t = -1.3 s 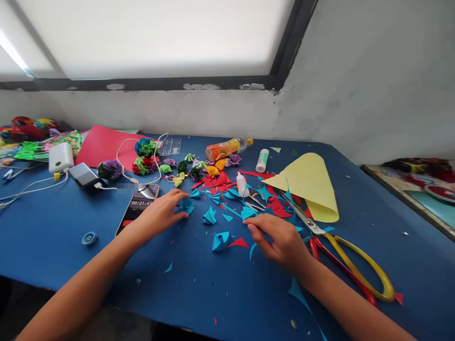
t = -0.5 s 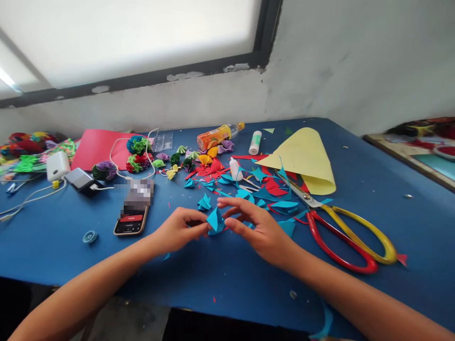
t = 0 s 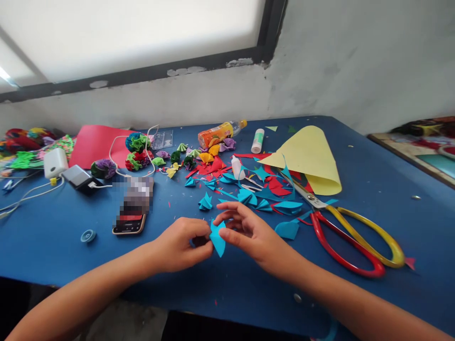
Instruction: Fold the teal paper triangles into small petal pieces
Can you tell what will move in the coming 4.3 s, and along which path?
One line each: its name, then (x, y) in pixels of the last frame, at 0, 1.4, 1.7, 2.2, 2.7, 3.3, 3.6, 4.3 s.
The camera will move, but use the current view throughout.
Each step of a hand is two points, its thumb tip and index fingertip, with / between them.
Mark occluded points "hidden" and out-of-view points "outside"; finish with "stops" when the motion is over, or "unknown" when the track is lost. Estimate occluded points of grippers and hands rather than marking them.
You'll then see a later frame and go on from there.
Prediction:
teal paper piece: (218, 238) (219, 249) (218, 248) (221, 261) stops
left hand: (212, 241)/(203, 251) (219, 267)/(222, 249) (219, 254)/(224, 238) (212, 255)/(218, 255) (214, 250)/(216, 256) (216, 253)/(213, 256) (213, 255)/(215, 259) (212, 278)/(217, 257)
right hand: (220, 229)/(217, 211) (220, 245)/(212, 240) (221, 252)/(204, 242) (228, 254)/(215, 247) (229, 252)/(227, 254) (227, 247)/(227, 254) (231, 249)/(228, 257) (234, 245)/(238, 252)

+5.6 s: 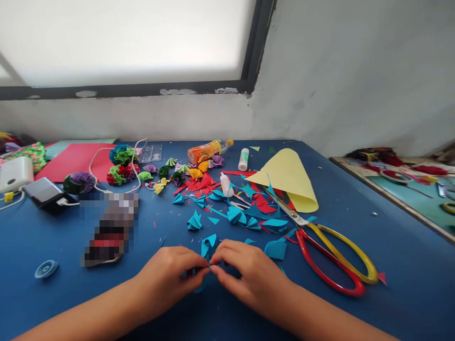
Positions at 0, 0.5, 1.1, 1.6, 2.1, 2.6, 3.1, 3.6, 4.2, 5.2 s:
teal paper piece: (204, 277) (208, 264) (208, 260) (208, 254) (205, 257) (202, 272) (205, 254) (210, 285) (212, 289) (208, 281)
left hand: (204, 266)/(208, 270) (203, 265)/(205, 269) (204, 262)/(207, 256) (200, 263)/(214, 253) (202, 260)/(204, 259) (210, 275)/(197, 274) (203, 246)/(199, 238) (208, 287)/(206, 273) (207, 280)/(209, 279) (208, 271)/(208, 269)
right hand: (215, 269)/(211, 267) (214, 266)/(208, 269) (214, 259)/(209, 262) (218, 251)/(213, 252) (215, 256)/(207, 256) (207, 270)/(200, 280) (213, 257)/(208, 256) (212, 269)/(205, 270) (215, 270)/(215, 274) (214, 266)/(212, 269)

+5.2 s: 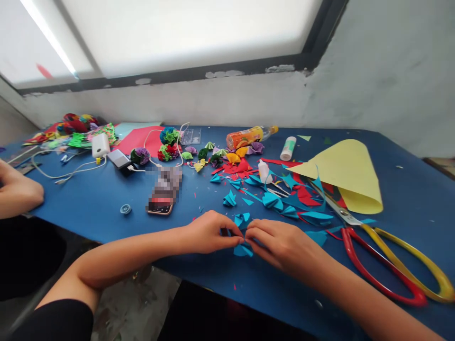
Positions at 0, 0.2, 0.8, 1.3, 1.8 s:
teal paper piece: (243, 249) (243, 240) (244, 237) (246, 232) (249, 227)
left hand: (243, 242)/(242, 241) (240, 236)/(241, 237) (242, 235)/(242, 237) (244, 234)/(246, 228) (241, 233)/(252, 229)
right hand: (251, 238)/(247, 241) (247, 233)/(243, 238) (246, 232)/(242, 237) (253, 231)/(244, 233) (260, 226)/(247, 224)

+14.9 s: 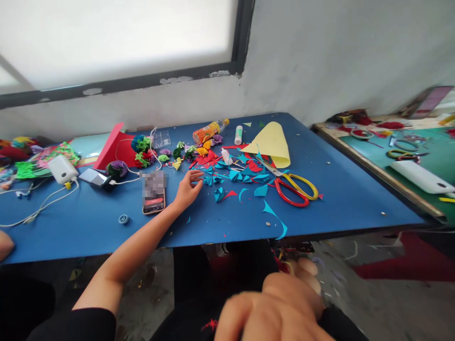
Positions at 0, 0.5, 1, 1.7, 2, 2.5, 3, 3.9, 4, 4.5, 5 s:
curled teal paper piece: (219, 194) (219, 194) (216, 187) (218, 184) (221, 180) (218, 177) (218, 181) (218, 183) (218, 191) (218, 202) (217, 203)
left hand: (202, 180)/(201, 173) (219, 203)/(220, 202) (217, 194)/(219, 186) (214, 188)/(217, 185) (216, 179)/(220, 183) (220, 177)/(218, 180) (219, 178)/(219, 180) (217, 182)/(217, 184) (216, 188)/(216, 192) (215, 200)/(216, 199) (212, 199)/(216, 199)

